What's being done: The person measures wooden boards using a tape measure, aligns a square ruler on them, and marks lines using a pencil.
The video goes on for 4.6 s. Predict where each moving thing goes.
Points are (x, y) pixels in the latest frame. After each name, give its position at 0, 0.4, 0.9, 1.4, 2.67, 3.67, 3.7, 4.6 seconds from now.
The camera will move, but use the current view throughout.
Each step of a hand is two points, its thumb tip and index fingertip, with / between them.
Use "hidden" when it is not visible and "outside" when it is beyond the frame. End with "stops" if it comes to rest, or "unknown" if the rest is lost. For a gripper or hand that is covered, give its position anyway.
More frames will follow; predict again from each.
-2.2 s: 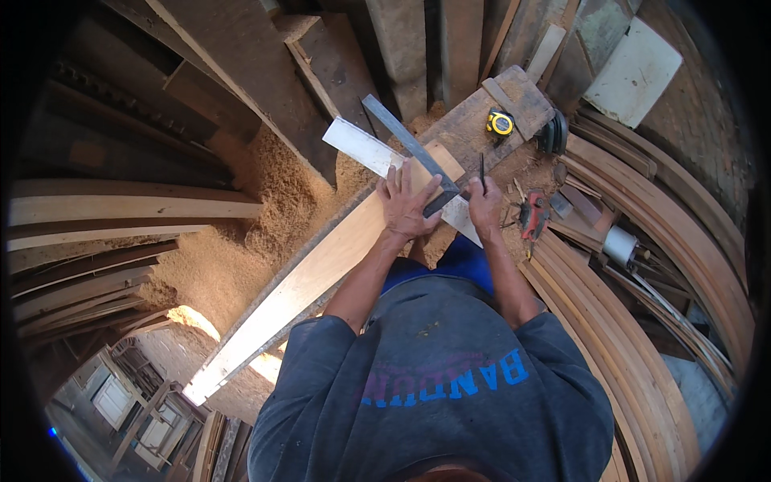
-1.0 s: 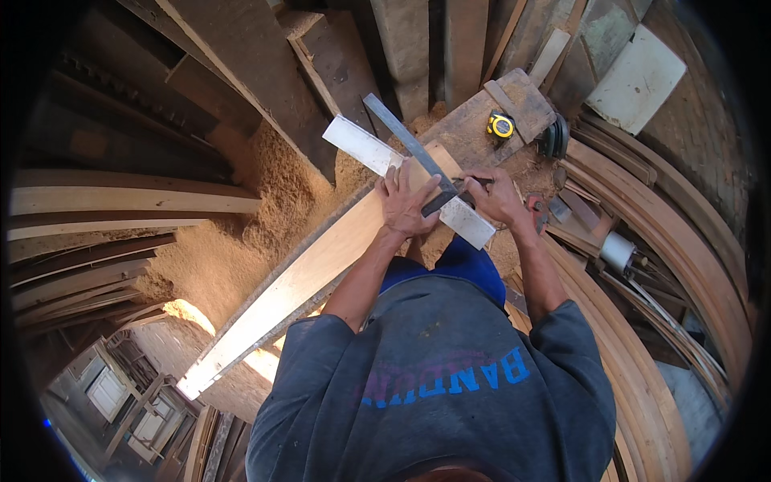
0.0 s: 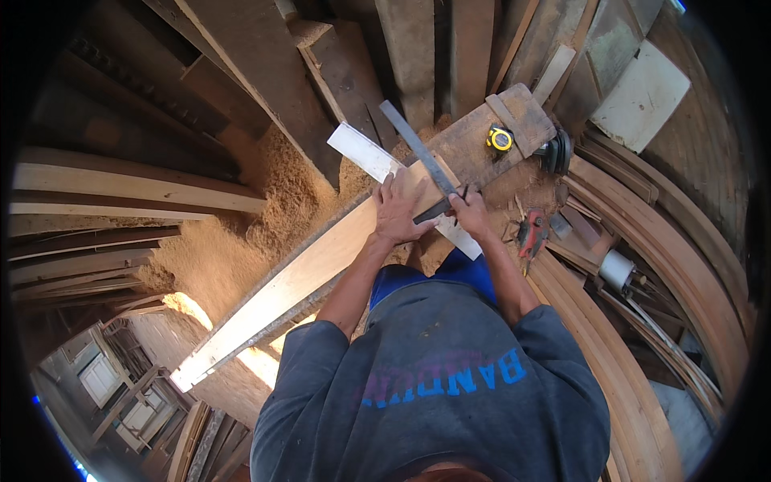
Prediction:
metal try square with black handle: (428, 163) (482, 135) (478, 133) (481, 129) (412, 161) (412, 160) (412, 159) (436, 155)
black pencil: (464, 194) (512, 160) (504, 162) (514, 172) (453, 197) (474, 187) (466, 181) hidden
left hand: (432, 220)/(424, 178) (391, 211)/(371, 194) (391, 210)/(373, 193) (392, 216)/(365, 197) (429, 220)/(438, 193) (429, 220)/(438, 193) (429, 220)/(439, 193) (408, 227)/(394, 187)
right hand: (454, 193)/(451, 202) (499, 162)/(499, 173) (493, 162)/(495, 167) (501, 176)/(498, 176) (435, 200)/(434, 202) (474, 182)/(468, 177) (470, 180)/(464, 175) (460, 195)/(453, 199)

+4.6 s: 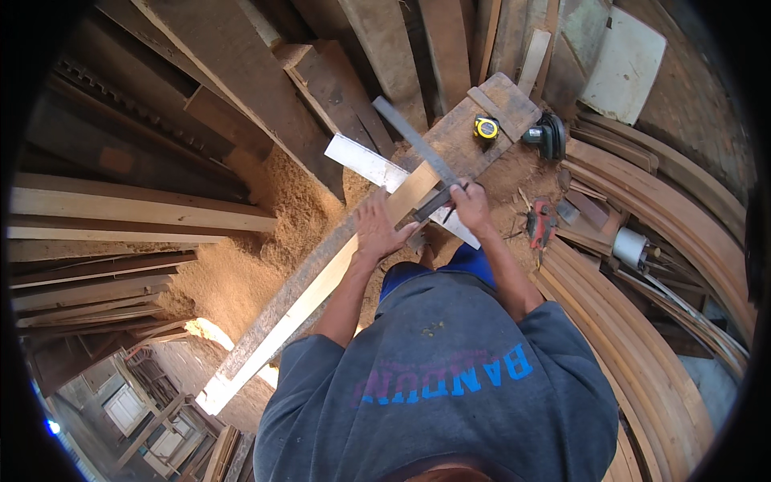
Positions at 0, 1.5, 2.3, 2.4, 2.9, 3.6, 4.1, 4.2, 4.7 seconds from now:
long pale wooden board: (328, 277) (286, 307) (313, 287) (310, 278) (312, 274) (334, 263) stops
metal try square with black handle: (425, 152) (398, 173) (402, 153) (407, 138) (410, 153) (396, 147) (395, 138) stops
black pencil: hidden (463, 184) (481, 193) (477, 190) hidden hidden (482, 156) (469, 154) (463, 156)
left hand: (408, 224)/(389, 186) (347, 272)/(319, 234) (345, 287)/(333, 237) (338, 278)/(333, 231) (340, 268)/(327, 245) (427, 220)/(430, 183) (433, 219)/(440, 184) stops
right hand: (454, 187)/(448, 192) (445, 151)/(451, 153) (464, 152)/(468, 159) (462, 148)/(465, 156) (452, 174)/(456, 183) (437, 196)/(443, 207) (488, 139)/(482, 136) (484, 134)/(478, 131) (462, 155)/(459, 152)

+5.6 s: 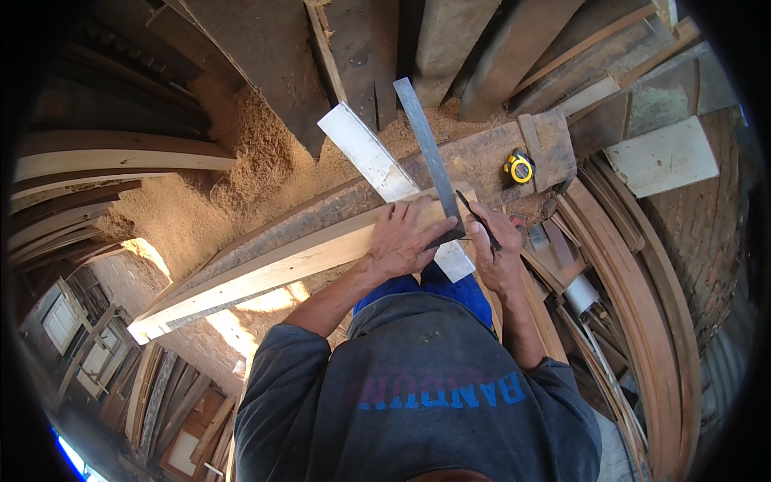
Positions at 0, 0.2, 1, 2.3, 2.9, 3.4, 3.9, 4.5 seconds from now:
long pale wooden board: (300, 263) (300, 263) (300, 263) (257, 287) (266, 282) (256, 291) (237, 300) (213, 303)
metal try square with black handle: (437, 170) (438, 172) (515, 166) (433, 165) stops
black pencil: (478, 219) (478, 233) hidden hidden (480, 212) (303, 270) hidden hidden
yellow and black tape measure: (519, 169) (519, 169) (519, 169) (541, 143) (478, 175) (314, 279) (358, 220) (348, 204)
left hand: (431, 251)/(454, 221) (430, 249)/(454, 220) (360, 244)/(316, 221) (279, 287)/(294, 266) (280, 282)/(298, 263) (297, 292)/(305, 294) (242, 292)/(247, 290) (230, 277)/(238, 279)
right hand: (474, 224)/(476, 208) (476, 237)/(475, 225) (525, 197)/(518, 206) (527, 145)/(540, 133) (485, 156)/(461, 156) (318, 287)/(320, 257) (357, 231)/(366, 199) (348, 223)/(361, 193)

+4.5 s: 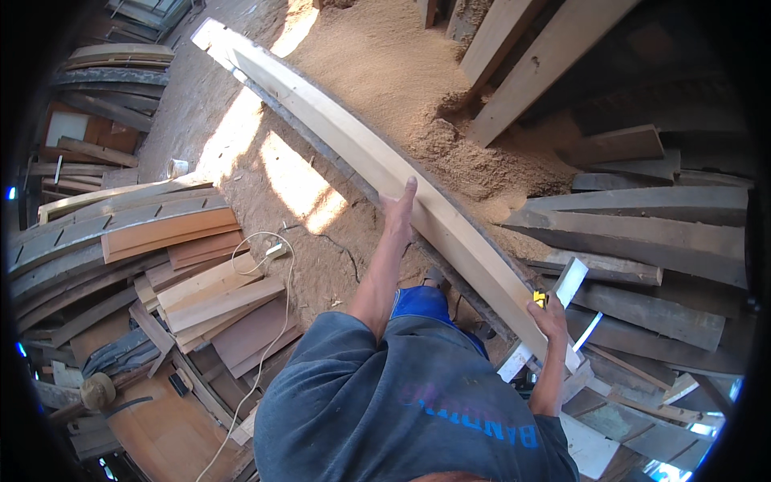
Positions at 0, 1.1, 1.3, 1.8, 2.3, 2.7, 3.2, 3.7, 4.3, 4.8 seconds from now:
long pale wooden board: (388, 175) (373, 204) (372, 207) (358, 193) (335, 185) (335, 185) (335, 185) (335, 185) (390, 202) (489, 245)
yellow and black tape measure: (540, 299) (505, 326) (506, 324) (487, 268) (408, 245) (418, 198) (421, 188) (426, 203) (537, 320) (545, 308)
left hand: (410, 185)/(390, 186) (359, 207)/(367, 209) (362, 210)/(373, 211) (377, 221)/(379, 217) (400, 246)/(404, 238) (380, 228)/(380, 231) (378, 225)/(379, 228) (373, 224)/(381, 222) (412, 228)/(410, 227) (451, 244)/(463, 208)
right hand: (529, 305)/(543, 301) (499, 322)/(502, 322) (498, 326)/(508, 319) (483, 271)/(484, 262) (406, 260)/(410, 233) (421, 216)/(413, 191) (424, 201)/(415, 180) (429, 216)/(420, 191) (529, 324)/(538, 306) (539, 314)/(551, 307)

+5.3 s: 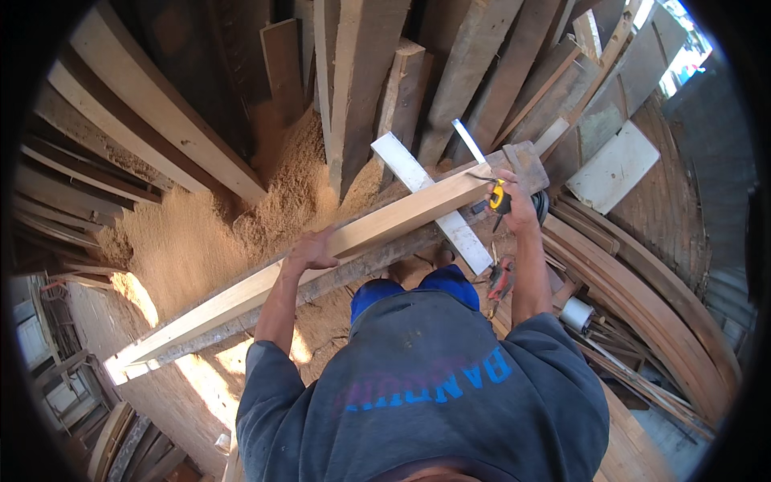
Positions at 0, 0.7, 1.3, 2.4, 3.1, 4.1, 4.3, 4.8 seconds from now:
long pale wooden board: (307, 259) (321, 261) (212, 316) stops
black pencil: (482, 178) (504, 204) hidden hidden hidden hidden hidden hidden
yellow and black tape measure: (499, 199) (516, 220) (373, 258) (408, 247) (357, 269) (305, 285) (339, 274) (342, 279)
left hand: (335, 264)/(326, 235) (345, 252)/(329, 237) (367, 264)/(372, 265) (269, 306)/(274, 303) (279, 300)/(280, 294) (231, 311)/(233, 307) (211, 323)/(213, 320) (207, 325)/(209, 320)
right hand: (502, 185)/(497, 174) (521, 205)/(512, 206) (369, 275)/(366, 246) (409, 258)/(397, 248) (360, 277)/(352, 266) (306, 298)/(301, 282) (340, 285)/(331, 271) (343, 289)/(336, 276)

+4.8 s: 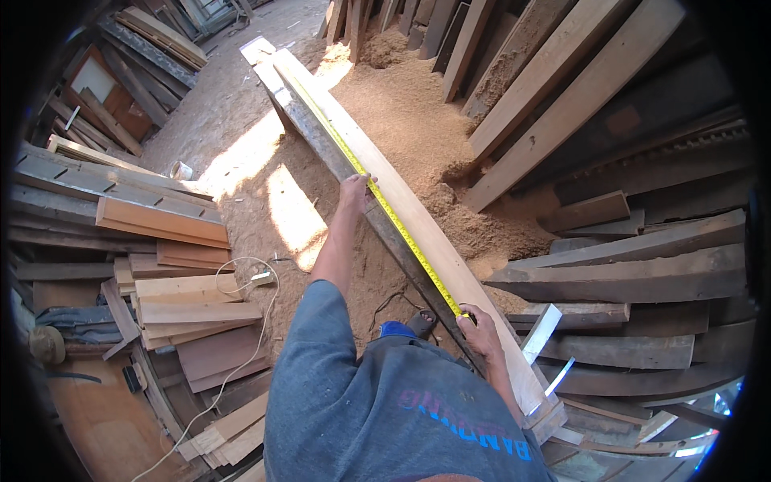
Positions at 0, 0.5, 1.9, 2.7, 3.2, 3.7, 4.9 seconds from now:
long pale wooden board: (392, 187) (392, 187) (392, 187) (392, 187) (392, 187) (392, 187) (433, 260)
yellow and black tape measure: (465, 316) (480, 329) (536, 408) (507, 410) (492, 406) hidden (460, 436)
left hand: (367, 174)/(370, 175) (407, 220)/(409, 221) (443, 259)/(438, 262) (417, 238)/(423, 242) (409, 251)/(418, 258) (494, 385)/(503, 365) (474, 366)/(504, 332)
right hand: (459, 320)/(463, 309) (473, 333)/(480, 320) (531, 413)/(539, 400) (501, 418)/(502, 399) (487, 412)/(486, 396) (534, 414)/(536, 409) (460, 435)/(458, 443)

